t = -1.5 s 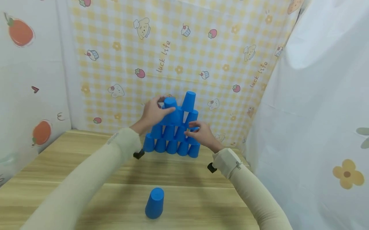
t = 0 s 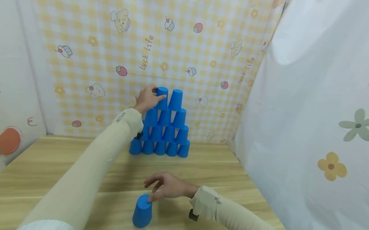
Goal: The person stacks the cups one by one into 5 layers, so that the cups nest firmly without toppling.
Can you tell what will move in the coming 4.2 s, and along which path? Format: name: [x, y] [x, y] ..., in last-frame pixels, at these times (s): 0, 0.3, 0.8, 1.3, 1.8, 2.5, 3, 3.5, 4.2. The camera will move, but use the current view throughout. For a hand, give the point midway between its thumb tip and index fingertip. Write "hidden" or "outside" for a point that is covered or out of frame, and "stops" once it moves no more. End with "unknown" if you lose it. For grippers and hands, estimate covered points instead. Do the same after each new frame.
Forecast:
blue plastic cup: [142, 211] [142, 211] [142, 211] [142, 211] [152, 187] [172, 129] [176, 95] [173, 79] [171, 80]
left hand: [159, 91] [158, 92] [154, 97] [148, 103] [145, 106] [149, 114] [150, 117] [147, 121] [140, 125]
right hand: [143, 191] [143, 194] [144, 201] [142, 206] [152, 181] [174, 121] [177, 85] [174, 70] [171, 72]

